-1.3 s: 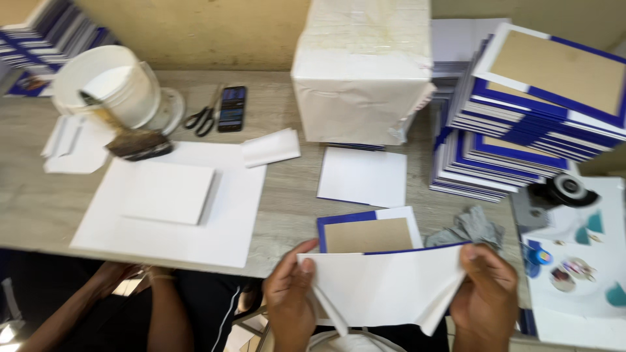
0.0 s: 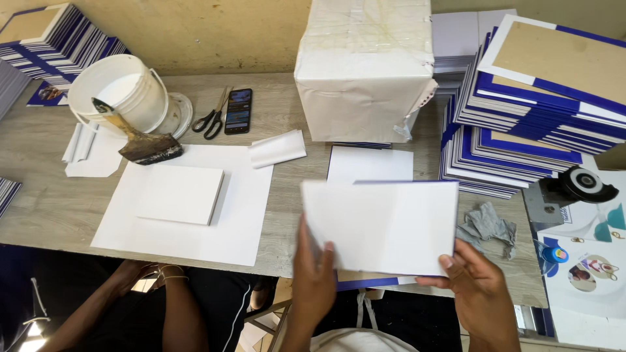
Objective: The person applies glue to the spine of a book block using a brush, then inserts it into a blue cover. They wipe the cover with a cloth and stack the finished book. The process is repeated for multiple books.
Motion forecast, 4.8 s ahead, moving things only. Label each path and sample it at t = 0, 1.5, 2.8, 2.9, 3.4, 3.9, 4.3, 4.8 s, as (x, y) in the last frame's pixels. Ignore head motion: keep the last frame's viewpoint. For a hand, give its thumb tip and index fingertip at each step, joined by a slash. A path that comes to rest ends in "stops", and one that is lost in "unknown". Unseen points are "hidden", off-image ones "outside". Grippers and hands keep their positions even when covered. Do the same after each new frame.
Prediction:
blue cover board with white lining: (379, 227) (382, 231) (384, 240) (384, 241) (377, 237) (385, 245) (386, 241) (388, 231)
grey cloth: (486, 230) (486, 230) (343, 275) (341, 274) (439, 245) (323, 208) (327, 214) (326, 231)
left hand: (324, 246)/(306, 219) (322, 251)/(326, 230) (339, 212)/(367, 220) (343, 213)/(369, 222) (416, 294)/(404, 253) (418, 292)/(404, 260) (419, 291)/(404, 259) (412, 278)/(408, 241)
right hand: (443, 262)/(438, 239) (453, 269)/(449, 248) (373, 299)/(351, 280) (362, 297)/(342, 283) (453, 271)/(444, 251) (347, 225)/(338, 216) (347, 227)/(337, 218) (344, 242)/(337, 233)

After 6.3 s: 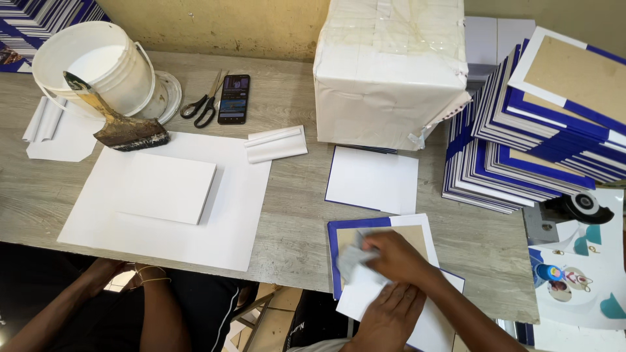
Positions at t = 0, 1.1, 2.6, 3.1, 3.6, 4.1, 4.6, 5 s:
blue cover board with white lining: (399, 305) (389, 265) (381, 261) (393, 252) (388, 253) (388, 255) stops
grey cloth: (353, 258) (388, 215) outside (320, 307) (328, 307) (319, 323) (477, 262) (496, 265)
left hand: (415, 318)/(427, 296) (431, 315)/(402, 260) (433, 308)/(397, 266) (336, 217)/(368, 230) (328, 213)/(367, 227) (322, 213)/(361, 223) (322, 246)/(319, 237) (330, 249)/(328, 246)
right hand: (368, 269)/(376, 265) (394, 234)/(395, 234) outside (339, 315)/(328, 307) (344, 321)/(344, 313) (330, 345)/(333, 334) (475, 287)/(500, 252) (497, 263)/(504, 237)

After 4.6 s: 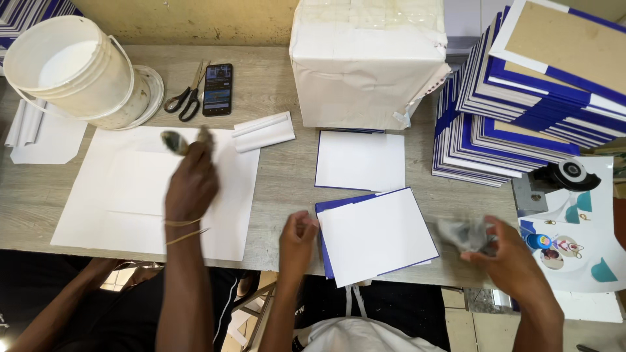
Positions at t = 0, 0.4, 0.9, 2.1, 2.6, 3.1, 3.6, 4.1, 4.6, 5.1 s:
blue cover board with white lining: (377, 237) (377, 237) (375, 238) (370, 227) (360, 161) stops
blue-edged cover board: (331, 205) (331, 205) (331, 205) (331, 205) (331, 205) (331, 205) (372, 233) (377, 249) stops
white glued paper sheet: (263, 131) (263, 131) (263, 131) (263, 131) (263, 131) (255, 133) (263, 126) (263, 126) (259, 126) (271, 149)
grey cloth: (465, 235) (482, 237) (485, 239) (488, 220) stops
left hand: (313, 228)/(311, 220) (322, 231)/(320, 228) (335, 239)/(313, 221) (344, 228)/(302, 207) (330, 176)/(323, 164) (288, 129)/(280, 121) (290, 156)/(290, 162) (324, 196)/(324, 198) (279, 123)/(273, 117) (266, 145)/(266, 142)
right hand: (463, 260)/(488, 224) (484, 235)/(491, 210) (495, 231)/(512, 201) (416, 223)/(425, 205) (395, 182)/(407, 173) (383, 183)/(401, 164) (391, 213)/(409, 197) (399, 229)/(415, 214) (431, 237)/(435, 229) (394, 243)/(396, 222)

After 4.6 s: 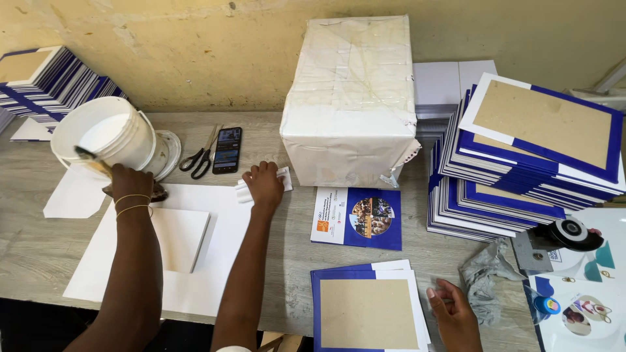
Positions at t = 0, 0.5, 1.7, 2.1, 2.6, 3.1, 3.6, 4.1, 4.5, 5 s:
blue-edged cover board: (369, 311) (369, 311) (369, 311) (369, 311) (369, 311) (361, 314) (365, 315) (376, 331) (385, 345) outside
white glued paper sheet: (263, 184) (267, 211) (347, 341) outside (368, 317) (365, 317) (366, 317) (377, 331) (387, 346) outside
left hand: (282, 180)/(276, 174) (263, 206)/(265, 203) (341, 304)/(345, 302) (301, 331)/(312, 330) (314, 302)/(319, 307) (319, 299)/(314, 290) (320, 301)/(304, 273) (324, 308)/(325, 297) (329, 319)/(330, 315) (310, 326)/(313, 321)
right hand: (432, 297)/(437, 287) (388, 304)/(391, 282) (371, 335)/(367, 331) outside (416, 296)/(423, 304) (409, 299)/(415, 288) (413, 294)/(424, 286) (429, 299)/(431, 294) (444, 307)/(445, 308) (446, 324)/(454, 335)

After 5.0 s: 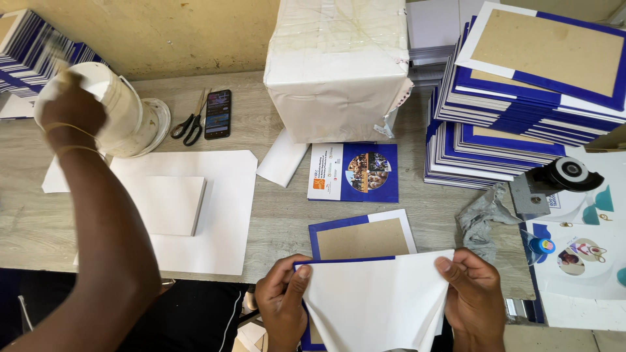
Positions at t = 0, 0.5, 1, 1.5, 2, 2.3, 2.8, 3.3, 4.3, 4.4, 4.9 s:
blue-edged cover board: (375, 298) (380, 305) (389, 318) (381, 308) (374, 313) (379, 303) (380, 294) (356, 245) (375, 241) (370, 240) (348, 252)
white glued paper sheet: (377, 302) (373, 310) (397, 310) (357, 310) (358, 313) (364, 302) (367, 289) (350, 241) (384, 240) (378, 240) (363, 252)
grey cloth: (484, 219) (484, 219) (484, 219) (484, 219) (484, 219) (484, 219) (484, 219) (484, 219) (484, 219) (484, 219) (413, 245)
left hand: (307, 273)/(311, 269) (307, 282)/(305, 268) (318, 286)/(323, 275) (280, 275)/(281, 261) (280, 279)/(283, 265) (293, 275)/(294, 260) (304, 275)/(309, 264) (293, 252)/(294, 240) (330, 275)/(335, 252) (325, 267)/(328, 242) (409, 325)/(393, 285)
right hand: (442, 265)/(449, 275) (454, 268)/(461, 283) (476, 268)/(481, 281) (440, 280)/(447, 298) (441, 280)/(444, 293) (444, 265)/(450, 283) (453, 255)/(455, 275) (417, 270)/(411, 277) (447, 276)/(442, 264) (450, 264)/(450, 253) (409, 249)/(421, 242)

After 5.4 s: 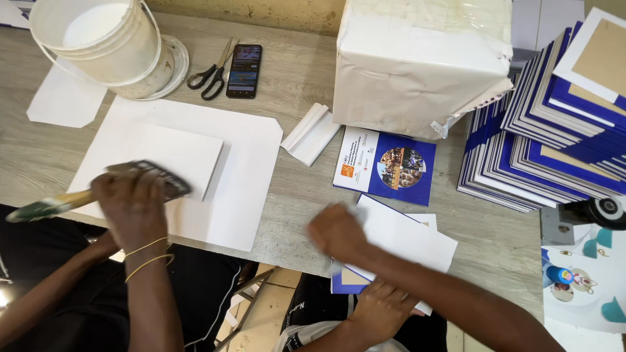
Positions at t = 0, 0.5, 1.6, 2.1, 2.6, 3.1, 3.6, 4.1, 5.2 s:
blue-edged cover board: (399, 250) (390, 253) (393, 249) (383, 249) (381, 245) (374, 253) (377, 253) (379, 253) (381, 255)
white glued paper sheet: (399, 250) (390, 253) (393, 249) (383, 249) (381, 245) (374, 253) (377, 253) (379, 253) (381, 255)
grey cloth: (331, 256) (425, 238) (433, 273) (411, 244) (442, 232) (420, 222) (434, 231) (435, 227) (425, 315)
left hand: (431, 315)/(424, 294) (423, 319)/(409, 292) (414, 308)/(407, 293) (433, 309)/(412, 279) (421, 303)/(402, 279) (409, 309)/(393, 296) (410, 309)/(395, 296) (409, 312)/(395, 301) (361, 276)/(365, 251)
right hand: (323, 229)/(329, 233) (404, 249)/(414, 262) (413, 298)/(421, 298) (421, 233)/(428, 246) (420, 258)/(420, 245) (423, 270)/(408, 263) (428, 276)/(414, 266) (412, 255)/(404, 244) (417, 326)/(411, 317)

